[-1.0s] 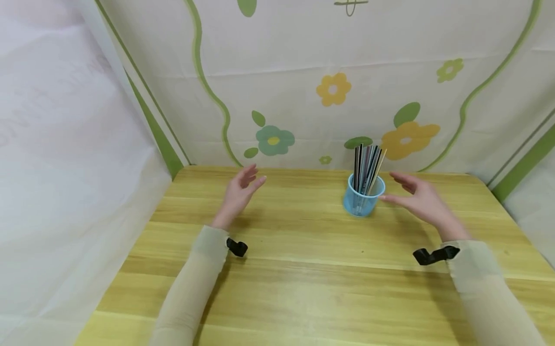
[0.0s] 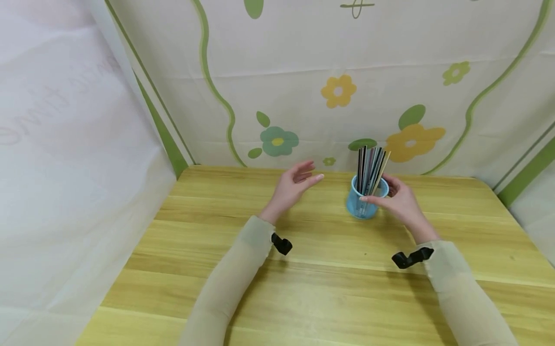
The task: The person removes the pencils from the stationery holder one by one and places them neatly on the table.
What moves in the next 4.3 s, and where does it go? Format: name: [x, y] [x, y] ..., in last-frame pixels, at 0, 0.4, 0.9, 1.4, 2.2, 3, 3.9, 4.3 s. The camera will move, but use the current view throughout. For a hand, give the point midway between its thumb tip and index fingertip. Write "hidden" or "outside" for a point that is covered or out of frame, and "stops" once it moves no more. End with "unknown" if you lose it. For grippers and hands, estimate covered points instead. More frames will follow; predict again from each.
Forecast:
black pencil with pale stripes: [360, 180] [360, 180] [360, 180] [359, 180] [359, 180] [353, 156] [335, 158] [331, 173]
left hand: [318, 168] [335, 161] [355, 162] [362, 173] [362, 174] [356, 147] [335, 148] [330, 164]

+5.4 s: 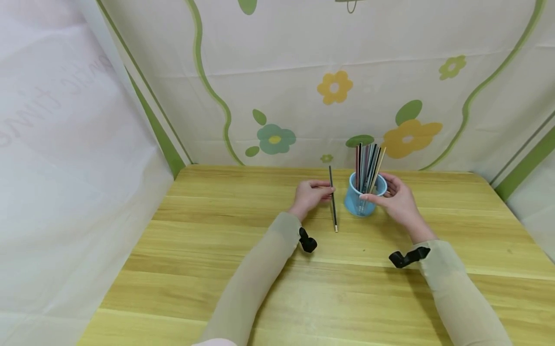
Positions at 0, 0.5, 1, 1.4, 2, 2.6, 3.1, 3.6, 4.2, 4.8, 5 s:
left hand: [335, 188] [333, 195] [334, 198] [334, 197] [334, 189] [354, 166] [360, 165] [362, 172] [362, 172] [360, 169] [360, 166]

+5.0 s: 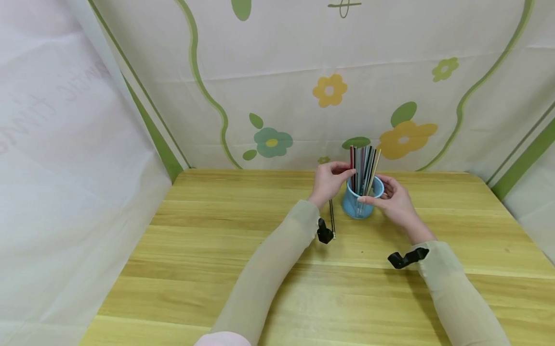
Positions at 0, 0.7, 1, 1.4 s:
red striped pencil: [353, 177] [349, 170] [347, 165] [341, 153]
left hand: [356, 168] [352, 160] [349, 154] [343, 146]

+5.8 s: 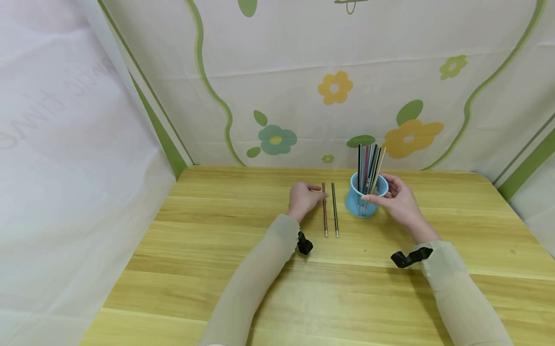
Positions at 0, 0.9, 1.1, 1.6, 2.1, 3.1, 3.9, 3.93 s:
black pencil: [359, 176] [359, 176] [359, 176] [359, 176] [358, 176] [342, 147] [319, 161] [319, 163]
left hand: [325, 192] [358, 165] [362, 164] [363, 173] [363, 172] [344, 142] [322, 152] [322, 152]

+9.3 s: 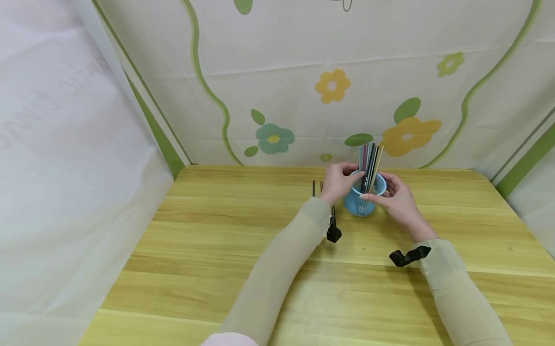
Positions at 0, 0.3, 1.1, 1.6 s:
teal pencil: [360, 175] [358, 175] [360, 166] [345, 152]
left hand: [365, 170] [362, 169] [365, 157] [345, 143]

